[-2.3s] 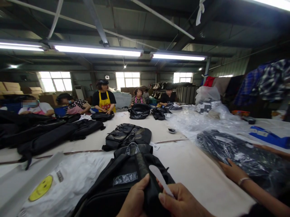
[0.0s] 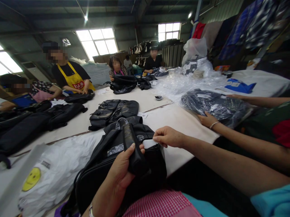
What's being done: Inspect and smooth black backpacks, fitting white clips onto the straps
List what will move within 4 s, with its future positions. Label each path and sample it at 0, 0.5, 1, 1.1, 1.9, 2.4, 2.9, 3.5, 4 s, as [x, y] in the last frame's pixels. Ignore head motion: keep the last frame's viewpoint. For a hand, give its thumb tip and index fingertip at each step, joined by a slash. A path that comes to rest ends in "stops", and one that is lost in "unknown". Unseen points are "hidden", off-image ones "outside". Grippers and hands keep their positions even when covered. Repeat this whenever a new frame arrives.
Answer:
black backpack: [120, 160] [126, 149] [130, 139] [126, 142] [115, 158] [113, 162] [115, 162] [113, 161] [115, 150]
white strap clip: [150, 143] [148, 139] [152, 136] [150, 137] [134, 142] [134, 141] [130, 140] [135, 139] [130, 142]
left hand: [136, 146]/[140, 145] [144, 139]/[145, 139] [149, 137]/[148, 136] [149, 137]/[148, 135] [142, 137]/[143, 141] [143, 138]/[144, 140] [141, 139]/[143, 142] [141, 140]/[142, 140] unknown
right hand: [153, 140]/[156, 143] [150, 138]/[151, 140] [141, 134]/[148, 135] [140, 136]/[148, 136] [139, 133]/[146, 135] [137, 133]/[146, 136] [143, 136]/[147, 136] [146, 134]/[140, 133] [135, 141]/[134, 140]

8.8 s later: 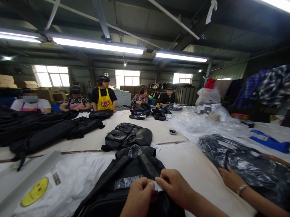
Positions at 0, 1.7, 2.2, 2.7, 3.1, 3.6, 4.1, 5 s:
black backpack: [130, 186] [133, 174] [131, 194] [130, 194] [131, 193] [131, 189] [132, 183] [133, 181]
white strap clip: [157, 186] [152, 183] [156, 176] [157, 179] [157, 182] hidden hidden hidden
left hand: [157, 182]/[154, 190] [150, 177]/[146, 183] [151, 174]/[151, 176] [158, 183]/[163, 176] [156, 186]/[160, 188] [158, 190]/[162, 192] [158, 187]/[161, 192] [158, 187]/[161, 190]
right hand: [158, 178]/[163, 187] [165, 191]/[156, 189] [165, 188]/[159, 176] [165, 183]/[159, 177] [161, 186]/[158, 183] [162, 185]/[164, 190] stops

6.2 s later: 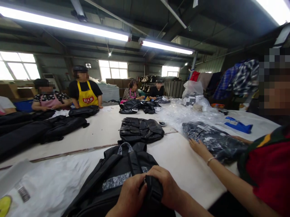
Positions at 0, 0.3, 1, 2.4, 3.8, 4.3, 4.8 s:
black backpack: [120, 184] [122, 180] [129, 176] [119, 200] [128, 197] [127, 187] [121, 199]
white strap clip: hidden hidden hidden [154, 179] [162, 174] [168, 180] hidden
left hand: [145, 182]/[151, 178] [145, 180]/[150, 174] [146, 184]/[145, 187] [146, 188]/[148, 188] [97, 211]/[96, 198] unknown
right hand: [149, 184]/[146, 182] [150, 180]/[148, 180] [151, 192]/[144, 180] [150, 180]/[148, 168] [163, 166]/[161, 164] [169, 174]/[163, 167] [152, 173]/[149, 170]

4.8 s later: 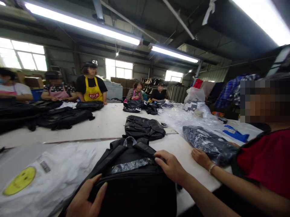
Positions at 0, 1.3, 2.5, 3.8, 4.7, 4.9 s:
black backpack: [131, 175] [125, 191] [127, 174] [127, 184] [132, 187] [130, 186]
left hand: [106, 185]/[103, 176] [98, 145]/[95, 132] [99, 161]/[98, 169] [102, 169]/[105, 157] [81, 177]/[77, 189] [80, 186]/[74, 198]
right hand: [157, 159]/[154, 157] [116, 156]/[110, 158] [113, 123]/[111, 126] [106, 128]/[107, 128] [108, 169]/[109, 157] [105, 174]/[100, 157]

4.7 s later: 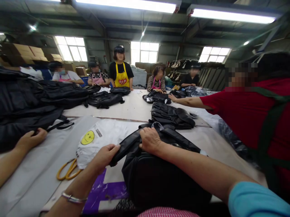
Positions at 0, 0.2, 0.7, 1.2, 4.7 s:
black backpack: [161, 163] [159, 162] [160, 152] [154, 156] [152, 152]
left hand: [123, 145]/[120, 152] [123, 150]/[119, 157] [132, 145]/[133, 151] [133, 149]/[135, 151] [131, 148]/[134, 150]
right hand: [140, 144]/[141, 135] [138, 147]/[133, 133] [135, 145]/[135, 142] [138, 148]/[132, 145] [136, 128]/[135, 129]

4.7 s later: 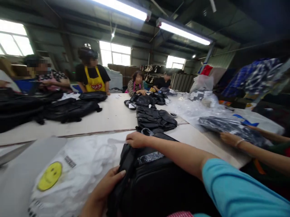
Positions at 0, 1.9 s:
black backpack: [152, 169] [153, 146]
left hand: [127, 172]/[129, 172] [151, 144]/[150, 143]

